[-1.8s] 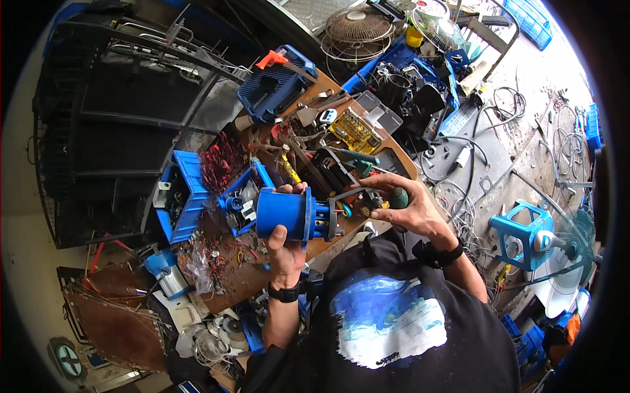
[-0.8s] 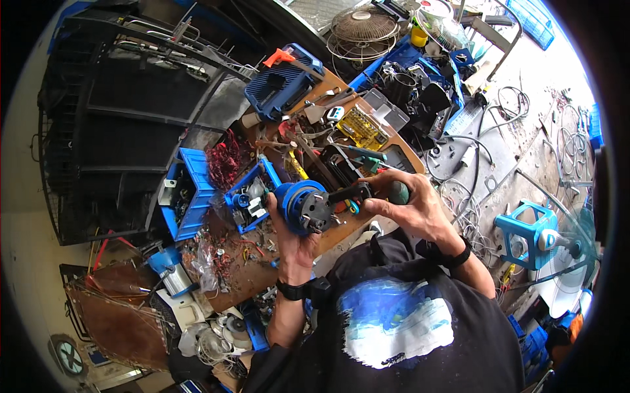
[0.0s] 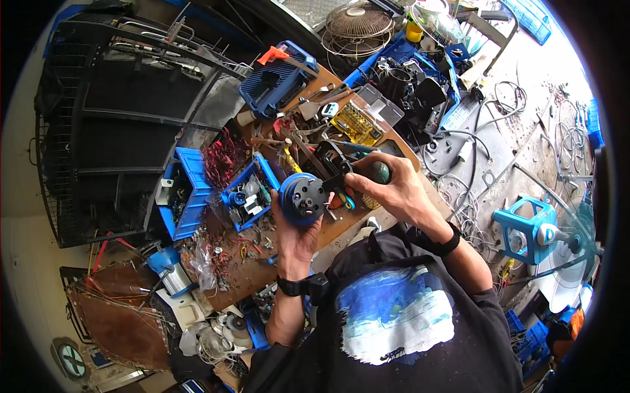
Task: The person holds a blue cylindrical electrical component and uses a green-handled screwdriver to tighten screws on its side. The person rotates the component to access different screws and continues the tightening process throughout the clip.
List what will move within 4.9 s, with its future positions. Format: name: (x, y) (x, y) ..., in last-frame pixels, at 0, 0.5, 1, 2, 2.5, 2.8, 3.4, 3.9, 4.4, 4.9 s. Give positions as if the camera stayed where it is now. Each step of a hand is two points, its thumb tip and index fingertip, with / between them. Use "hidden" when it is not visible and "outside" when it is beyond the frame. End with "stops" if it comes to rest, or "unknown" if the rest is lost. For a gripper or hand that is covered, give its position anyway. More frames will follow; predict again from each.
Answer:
blue cylindrical industrial plug with black bracket: (302, 198) (307, 196) (354, 188) (328, 179) (320, 180) (318, 182) (304, 182) (284, 200) (293, 203) (316, 210)
green-handled screwdriver: (379, 173) (386, 172) (415, 195) (357, 171) (346, 176) (337, 166) (334, 149) (346, 177) (329, 200) (349, 181)
left hand: (271, 191)/(298, 179) (274, 192)/(299, 180) (335, 174)/(350, 174) (317, 174)/(337, 169) (308, 174)/(327, 166) (310, 183)/(320, 171) (328, 199)/(300, 164) (313, 204)/(261, 188) (322, 205)/(269, 192) (326, 231)/(294, 181)
right hand: (348, 180)/(358, 170) (361, 177)/(364, 170) (398, 203)/(402, 193) (342, 185)/(353, 175) (329, 190)/(337, 167) (329, 181)/(328, 165) (313, 161)/(320, 157) (318, 199)/(317, 162) (302, 228)/(296, 176) (326, 195)/(318, 170)

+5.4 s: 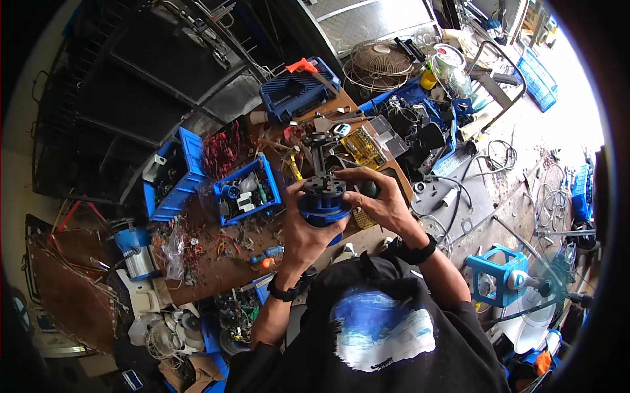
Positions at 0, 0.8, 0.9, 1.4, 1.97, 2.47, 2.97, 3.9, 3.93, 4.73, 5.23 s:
blue cylindrical industrial plug with black bracket: (323, 204) (323, 210) (324, 210) (329, 214) (322, 222) (300, 217) (302, 216) (316, 235) (315, 235) (310, 216) (313, 222)
green-handled screwdriver: (368, 191) (364, 195) (366, 196) (368, 209) (365, 219) (394, 228) (385, 230) hidden hidden (359, 199) (367, 196)
left hand: (348, 216)/(311, 182) (345, 217)/(313, 189) (347, 218)/(314, 188) (348, 227)/(310, 194) (347, 234)/(320, 203) (309, 223)/(306, 222) (311, 220)/(321, 203) (318, 236)/(322, 210) (321, 239)/(321, 209) (323, 218)/(321, 206) (328, 228)/(321, 211)
right hand: (341, 200)/(338, 173) (340, 195)/(335, 183) (341, 200)/(336, 184) (338, 234)/(340, 185) (337, 251)/(335, 193) (358, 240)/(363, 200) (370, 234)/(359, 211) (342, 207)/(335, 204) (343, 204)/(335, 205) (334, 214)/(339, 191) (342, 203)/(351, 196)

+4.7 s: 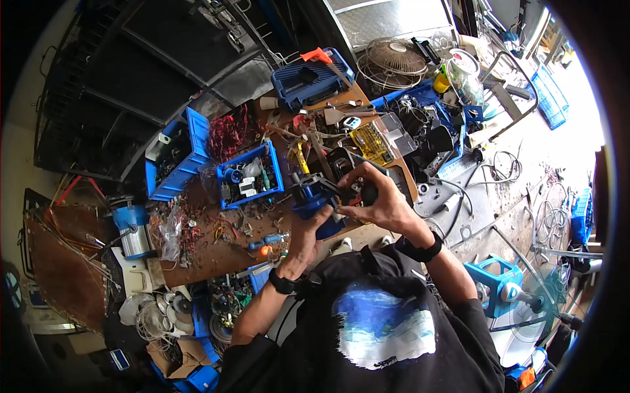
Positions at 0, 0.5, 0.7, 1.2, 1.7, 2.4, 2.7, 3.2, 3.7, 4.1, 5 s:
blue cylindrical industrial plug with black bracket: (316, 205) (318, 212) (319, 212) (315, 213) (325, 218) (323, 216) (331, 217) (333, 227) (333, 221) (333, 223) (326, 214)
green-handled screwdriver: (368, 193) (376, 190) (377, 196) (420, 202) (385, 221) (386, 220) (374, 218) (369, 225) (379, 216) (380, 212) (379, 210)
left hand: (328, 208)/(327, 196) (334, 220)/(327, 201) (339, 222)/(328, 201) (341, 236)/(314, 197) (347, 239)/(314, 196) (339, 230)/(310, 195) (344, 233)/(324, 194) (338, 242)/(335, 205) (316, 228)/(334, 200) (338, 242)/(333, 195) (330, 225)/(317, 191)
right hand: (341, 205)/(348, 183) (350, 195)/(360, 189) (351, 204)/(359, 191) (390, 207)/(392, 194) (351, 225)/(356, 210) (351, 230)/(353, 198) (343, 243)/(345, 182) (352, 247)/(344, 198) (355, 236)/(346, 198) (355, 226)/(346, 194) (354, 218)/(348, 205)

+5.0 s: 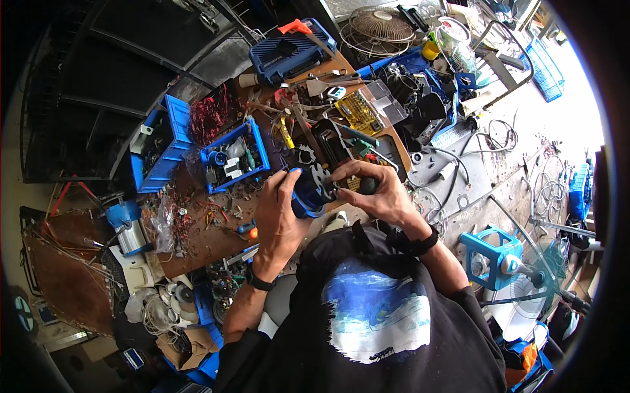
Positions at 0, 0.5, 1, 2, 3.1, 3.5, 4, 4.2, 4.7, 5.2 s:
blue cylindrical industrial plug with black bracket: (309, 193) (319, 196) (333, 176) (334, 178) (235, 225) (190, 265) (188, 267) (196, 256) (211, 248) (228, 242)
green-handled screwdriver: (367, 186) (367, 178) (378, 198) (368, 205) (276, 247) (233, 277) (231, 274) (241, 264) (254, 245) (258, 199)
left hand: (316, 204)/(297, 169) (333, 220)/(305, 166) (348, 203)/(310, 166) (316, 203)/(313, 186) (233, 267)/(205, 251) (194, 301)/(155, 289) (203, 294)/(154, 285) (210, 274)/(156, 262) (231, 254)/(176, 245) (257, 250)/(211, 242)
right hand: (339, 196)/(332, 182) (337, 186)/(334, 174) (356, 153)/(345, 152) (352, 153)/(353, 157) (244, 195)/(232, 203) (193, 232)/(185, 241) (188, 239)/(181, 246) (195, 229)/(188, 237) (207, 210)/(201, 216) (236, 217)/(225, 207)

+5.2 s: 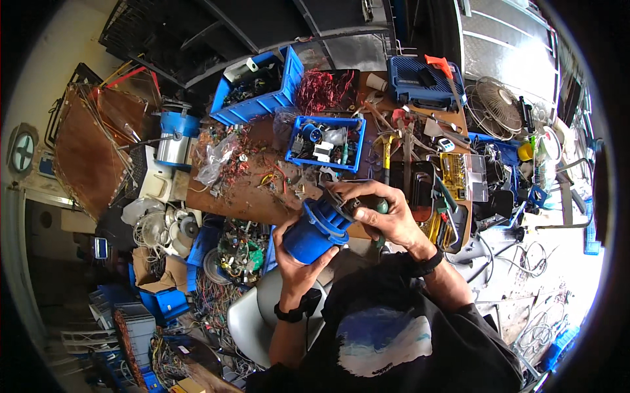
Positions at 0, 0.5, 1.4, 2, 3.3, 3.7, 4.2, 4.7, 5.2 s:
blue cylindrical industrial plug with black bracket: (319, 228) (327, 234) (363, 225) (425, 188) (412, 193) (439, 179) (416, 174) (361, 190) (361, 196)
green-handled screwdriver: (381, 210) (380, 221) (394, 230) hidden (443, 219) (450, 225) (425, 225) (384, 234) (406, 190)
left hand: (337, 249)/(292, 215) (343, 252)/(307, 224) (375, 243)/(351, 201) (426, 210)/(422, 169) (422, 215)/(408, 179) (440, 207)/(424, 158) (427, 200)/(406, 153) (384, 220)/(349, 175) (382, 227)/(359, 191)
right hand: (351, 213)/(342, 197) (353, 230)/(351, 222) (363, 257)/(369, 197) (420, 209)/(440, 174) (433, 185)/(430, 177) (458, 162)/(442, 164) (425, 167)/(409, 164) (370, 165)/(350, 172) (374, 206)/(374, 162)

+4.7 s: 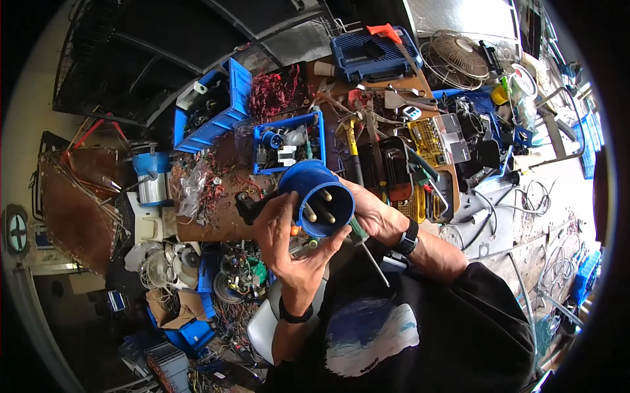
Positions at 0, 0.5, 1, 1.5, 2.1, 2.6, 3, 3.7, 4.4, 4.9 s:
blue cylindrical industrial plug with black bracket: (317, 198) (318, 205) (333, 204) (334, 212) (338, 223) (336, 224) (337, 228) (335, 236) (334, 237) (344, 225)
green-handled screwdriver: (357, 233) (358, 191) (370, 186) (370, 196) (374, 203) (386, 201) (387, 209) (385, 217) (378, 236) (385, 228)
left hand: (345, 226)/(291, 193) (351, 227)/(320, 195) (356, 215)/(319, 190) (346, 223)/(315, 201) (357, 243)/(339, 217) (357, 239)/(339, 217) (358, 248)/(341, 223) (355, 244)/(325, 218) (356, 249)/(313, 219) (341, 259)/(317, 251)
right hand: (324, 167)/(306, 179) (327, 217)/(318, 169) (346, 212)/(333, 170) (343, 226)/(334, 177) (351, 239)/(333, 191) (363, 225)/(351, 189) (361, 227)/(350, 201) (358, 244)/(347, 212) (349, 261)/(338, 213) (355, 251)/(346, 203)

